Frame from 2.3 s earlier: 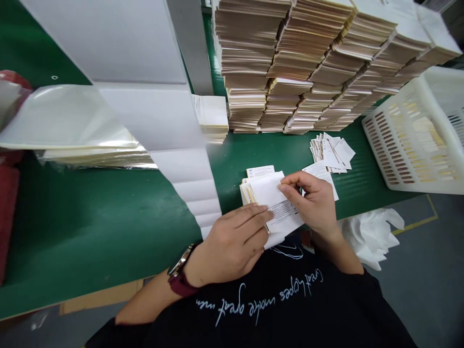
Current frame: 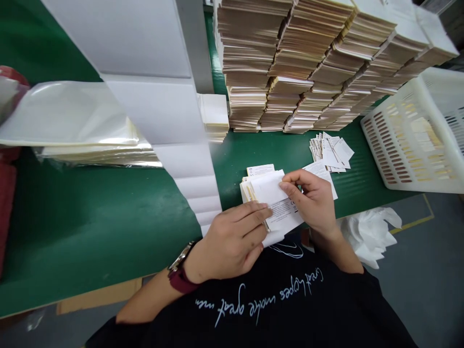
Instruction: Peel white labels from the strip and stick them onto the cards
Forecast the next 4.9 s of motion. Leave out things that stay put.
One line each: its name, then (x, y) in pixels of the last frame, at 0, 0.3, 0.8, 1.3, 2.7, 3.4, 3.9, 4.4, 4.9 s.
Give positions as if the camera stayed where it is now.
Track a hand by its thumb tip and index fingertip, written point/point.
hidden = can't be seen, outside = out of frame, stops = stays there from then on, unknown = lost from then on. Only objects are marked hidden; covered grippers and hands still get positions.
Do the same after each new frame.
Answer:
long white label strip: (183, 157) (182, 157) (181, 158) (177, 158) (184, 150) (200, 163) (258, 199) (223, 217) (217, 223)
white printed card: (281, 205) (281, 205) (281, 205) (281, 205) (288, 198) (325, 200) (319, 193) stops
white label: (272, 189) (274, 190) (270, 190) (271, 188) (287, 183) hidden hidden hidden hidden
left hand: (257, 237)/(268, 234) (257, 238)/(268, 234) (256, 238)/(266, 236) (257, 237)/(269, 234) (255, 237)/(268, 241) (254, 260)/(266, 270) (292, 294)/(315, 299) (294, 273)/(303, 269) (306, 285)/(300, 279)
right hand: (283, 183)/(283, 187) (284, 183)/(284, 186) (281, 183)/(280, 188) (287, 174)/(292, 166) (298, 186)/(301, 190) (325, 222)/(339, 201) (329, 317)/(329, 315) (311, 278)/(322, 277) (307, 275)/(319, 280)

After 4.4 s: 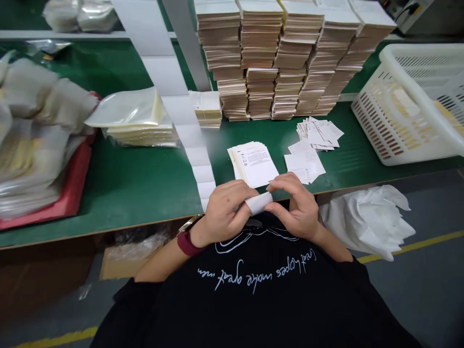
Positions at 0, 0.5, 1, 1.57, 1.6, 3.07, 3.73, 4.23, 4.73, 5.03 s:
white printed card: (257, 165) (257, 165) (257, 165) (257, 165) (257, 165) (282, 154) (302, 165) (302, 165) (302, 165) hidden
white label: hidden (258, 197) (264, 201) (261, 171) (260, 171) (279, 164) hidden hidden hidden hidden
white label: hidden hidden hidden hidden hidden hidden hidden hidden (295, 188) (265, 169)
left hand: (252, 199)/(262, 199) (256, 199)/(256, 202) (268, 217)/(242, 218) (245, 195)/(245, 199) (244, 195)/(244, 198) (241, 195)/(247, 198) (249, 189)/(260, 183) (252, 204)/(266, 197) (246, 199)/(252, 198) (244, 196)/(252, 193)
right hand: (267, 205)/(266, 192) (264, 203)/(263, 193) (280, 196)/(278, 195) (268, 167)/(272, 168) (267, 167)/(271, 168) (289, 158)/(292, 160) (270, 204)/(266, 198) (271, 200)/(263, 190) (277, 193)/(273, 187) (270, 160)/(269, 161)

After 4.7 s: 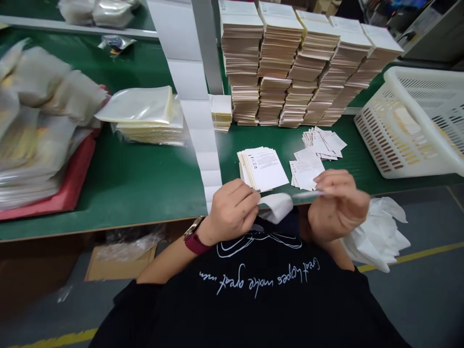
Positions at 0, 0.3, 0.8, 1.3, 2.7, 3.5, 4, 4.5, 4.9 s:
long white label strip: (202, 138) (202, 141) (201, 141) (202, 140) (195, 141) stops
white printed card: (267, 169) (267, 169) (267, 169) (276, 165) hidden hidden hidden hidden hidden
white printed card: hidden hidden hidden (253, 160) (253, 160) (269, 165) (301, 169) stops
white label: (306, 195) (274, 175) (268, 178) (273, 174) hidden hidden hidden hidden hidden
right hand: (287, 199)/(283, 193) (280, 166)/(279, 167) (273, 168)/(277, 164) (284, 162)/(285, 173) (280, 164)/(279, 166) (272, 160)/(279, 166) (302, 177)/(312, 164) (274, 206)/(278, 196) (303, 187)/(298, 190)

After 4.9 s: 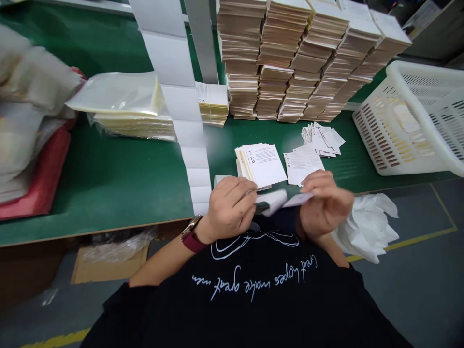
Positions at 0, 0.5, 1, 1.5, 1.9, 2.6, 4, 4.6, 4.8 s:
white printed card: (265, 164) (265, 164) (264, 164) (301, 167) (304, 167) hidden hidden hidden hidden
white printed card: hidden hidden hidden (262, 165) (262, 165) (262, 165) (271, 163) (308, 166) (308, 166)
white label: (297, 200) (270, 171) (267, 175) (300, 176) hidden hidden hidden hidden hidden
white label: hidden hidden hidden hidden (272, 203) (271, 174) (272, 173) hidden hidden
left hand: (254, 202)/(259, 200) (254, 199)/(259, 197) (255, 200)/(259, 199) (252, 197)/(252, 201) (258, 201)/(254, 208) (251, 201)/(258, 199) (254, 201)/(260, 199) (264, 209)/(266, 208) (265, 211)/(267, 211)
right hand: (307, 188)/(301, 190) (276, 162)/(275, 165) (273, 163)/(281, 164) (308, 165)/(309, 169) (286, 207)/(289, 195) (289, 163)/(288, 165) (280, 159)/(287, 164) (291, 188)/(287, 183) (287, 185)/(287, 192)

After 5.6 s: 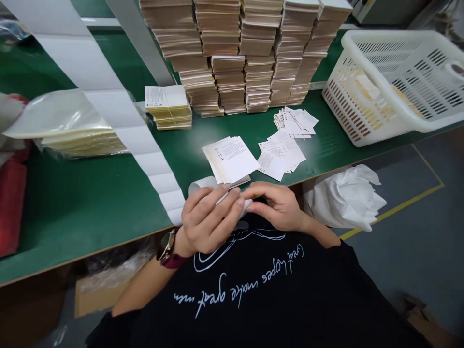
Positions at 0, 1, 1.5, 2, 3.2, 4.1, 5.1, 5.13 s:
long white label strip: (138, 141) (141, 143) (141, 145) (142, 145) (120, 114) (144, 146) stops
white printed card: (235, 159) (235, 159) (235, 159) (250, 148) (264, 159) hidden hidden hidden
white printed card: hidden hidden hidden (235, 161) (235, 161) (235, 161) (273, 164) (274, 166)
white label: hidden (241, 165) (240, 167) (250, 157) hidden hidden hidden hidden
white label: hidden hidden hidden hidden (256, 194) (237, 168) (272, 172) (272, 172)
left hand: (233, 211)/(244, 210) (229, 198)/(239, 194) (229, 195)/(236, 193) (229, 198)/(236, 195) (227, 201)/(231, 199) (227, 200)/(233, 195) (227, 199)/(232, 199) (226, 199)/(231, 200)
right hand: (247, 210)/(242, 203) (244, 154)/(243, 158) (246, 152)/(246, 142) (253, 147)/(252, 148) (270, 186)/(266, 191) (245, 156)/(243, 160) (276, 157)/(281, 162) (276, 160)/(282, 163)

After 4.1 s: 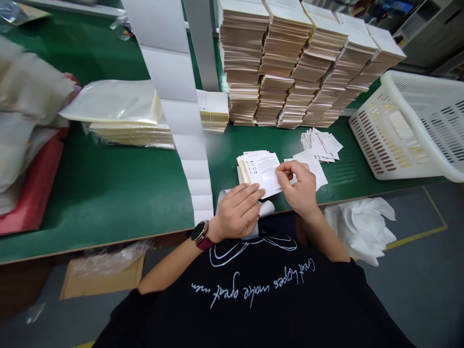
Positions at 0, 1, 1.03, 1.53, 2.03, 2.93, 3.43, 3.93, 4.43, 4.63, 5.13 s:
long white label strip: (190, 147) (191, 147) (190, 145) (198, 154) (196, 151) (192, 147) (190, 146) (190, 150) (191, 149) (193, 148) (195, 147)
white printed card: (264, 173) (298, 181) (298, 183) (305, 187) (305, 187) (305, 187) hidden hidden hidden hidden hidden
white printed card: hidden (268, 174) (268, 174) (268, 174) (268, 174) (268, 174) (268, 174) (268, 173) (300, 174) (302, 178) (303, 178)
white label: (270, 182) (296, 189) (296, 189) hidden hidden hidden hidden hidden hidden hidden hidden
white label: hidden hidden hidden hidden hidden (319, 221) (274, 181) (271, 184) (300, 183) hidden hidden
left hand: (256, 213)/(263, 209) (254, 210)/(260, 212) (254, 211)/(259, 213) (262, 209)/(265, 198) (263, 220)/(272, 215) (254, 211)/(260, 209) (256, 211)/(263, 209) (256, 210)/(263, 209) (255, 210)/(262, 211) (252, 212)/(255, 212) (253, 212)/(273, 217)
right hand: (279, 172)/(277, 176) (304, 176)/(307, 181) (302, 179)/(307, 182) (284, 216)/(294, 207) (279, 219)/(283, 213) (329, 208)/(325, 213) (280, 170)/(281, 173) (270, 173)/(279, 170) (303, 171)/(300, 175) (299, 187)/(307, 171) (281, 219)/(278, 223)

